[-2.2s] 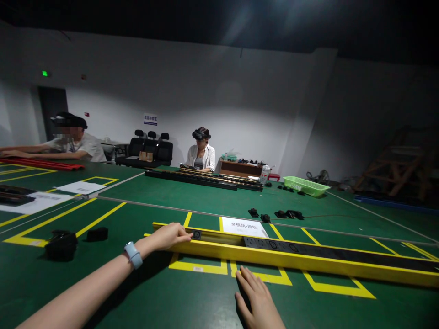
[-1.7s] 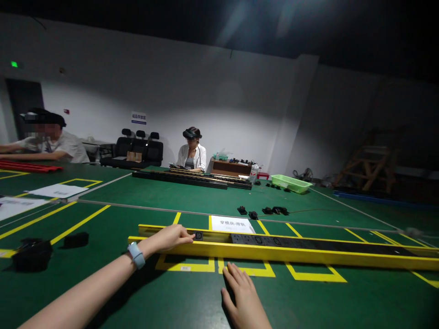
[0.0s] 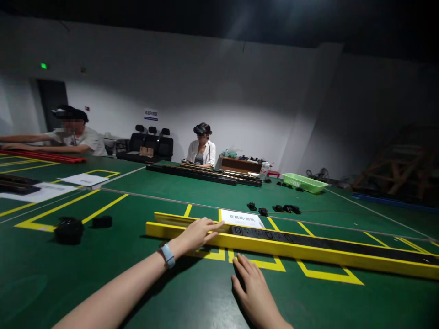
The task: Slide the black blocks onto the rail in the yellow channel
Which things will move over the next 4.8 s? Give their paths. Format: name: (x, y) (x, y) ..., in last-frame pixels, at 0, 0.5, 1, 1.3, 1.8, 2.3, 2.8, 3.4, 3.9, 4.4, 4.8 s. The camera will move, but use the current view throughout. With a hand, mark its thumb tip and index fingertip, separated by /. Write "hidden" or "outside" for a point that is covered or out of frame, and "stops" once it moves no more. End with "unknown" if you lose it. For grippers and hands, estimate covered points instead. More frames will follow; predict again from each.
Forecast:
black socket block: (102, 222) (102, 222) (126, 217) (137, 215) (133, 216) (142, 210) (139, 217) (138, 219) (142, 218) stops
left hand: (217, 235)/(224, 223) (121, 203)/(122, 193) unknown

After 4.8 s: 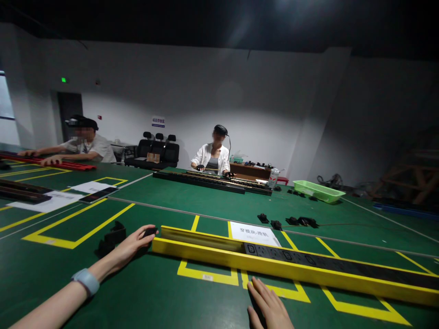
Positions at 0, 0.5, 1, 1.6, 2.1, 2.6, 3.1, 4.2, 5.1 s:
black socket block: (150, 233) (153, 232) (154, 231) (157, 231) (160, 231) (161, 231) (163, 231) (167, 233) (172, 234)
left hand: (154, 234)/(158, 227) (155, 233)/(155, 222) (154, 233)/(157, 223) (157, 232)/(157, 222) (160, 232)/(160, 223) (161, 232)/(160, 225) (161, 232)/(161, 225) (161, 234)/(164, 231) (164, 241)/(171, 233)

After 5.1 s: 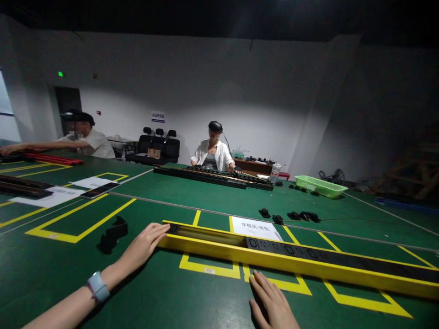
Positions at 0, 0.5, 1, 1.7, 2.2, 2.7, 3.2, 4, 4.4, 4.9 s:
black socket block: (174, 228) (181, 230) (187, 231) (198, 234) (206, 235) (215, 237) (222, 238) (229, 239) (234, 240) (239, 241)
left hand: (165, 236)/(172, 227) (173, 238)/(180, 229) (180, 239)/(187, 231) (191, 241)/(199, 234) (200, 242)/(207, 238) (210, 244)/(215, 243) (217, 245)/(220, 247) (225, 247)/(226, 250) (230, 248)/(229, 250) (234, 249)/(233, 252)

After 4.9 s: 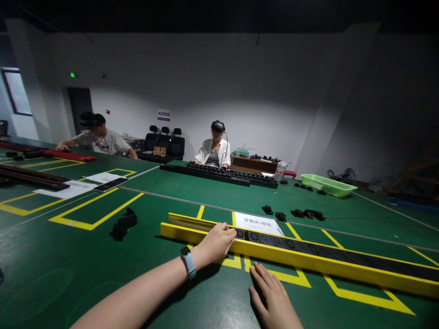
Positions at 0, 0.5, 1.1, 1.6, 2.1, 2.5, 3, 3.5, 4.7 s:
wide black socket block: (123, 224) (123, 224) (123, 224) (125, 222) (127, 220) (132, 220) (150, 224) (150, 225) (158, 218)
left hand: (236, 240)/(234, 243) (240, 241)/(238, 244) (217, 222)/(224, 213) (138, 209)/(143, 202) (136, 213)/(138, 212) (140, 214)/(142, 213) (154, 218)/(154, 219) (152, 234)/(159, 220) (160, 225)/(161, 212)

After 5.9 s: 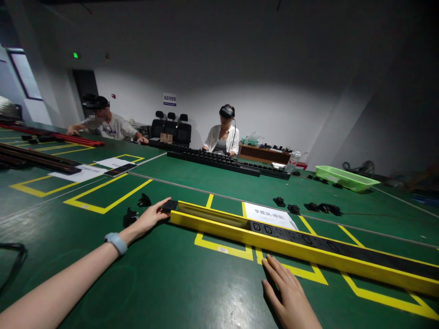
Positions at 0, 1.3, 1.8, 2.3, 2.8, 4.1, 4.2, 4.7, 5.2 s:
wide black socket block: (169, 207) (181, 208) (186, 209) (193, 211) (203, 215) (230, 221) (231, 221) (238, 223) (244, 225)
left hand: (171, 214)/(172, 197) (172, 209)/(176, 208) (175, 216)/(182, 210) (185, 224)/(191, 212) (197, 229)/(202, 215) (225, 235)/(230, 223) (226, 236)/(232, 224) (234, 239)/(239, 227) (241, 242)/(246, 228)

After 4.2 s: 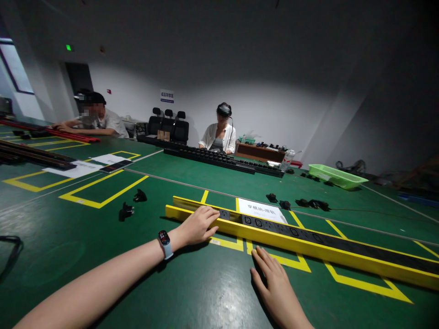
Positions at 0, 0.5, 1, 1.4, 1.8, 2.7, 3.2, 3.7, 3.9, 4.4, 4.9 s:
wide black socket block: (224, 215) (230, 216) (236, 218) stops
small black block: (140, 196) (140, 196) (140, 196) (140, 196) (140, 196) (149, 197) (154, 198) (162, 199) (160, 201) (164, 202) (167, 200)
left hand: (218, 228)/(224, 217) (225, 230)/(230, 219) (232, 233)/(237, 221) (227, 231)/(231, 219) (177, 214)/(183, 204) (151, 199)/(152, 192) (158, 204)/(158, 200) (161, 205)/(164, 198) (162, 207)/(164, 196) (160, 207)/(165, 197) (160, 207)/(167, 198)

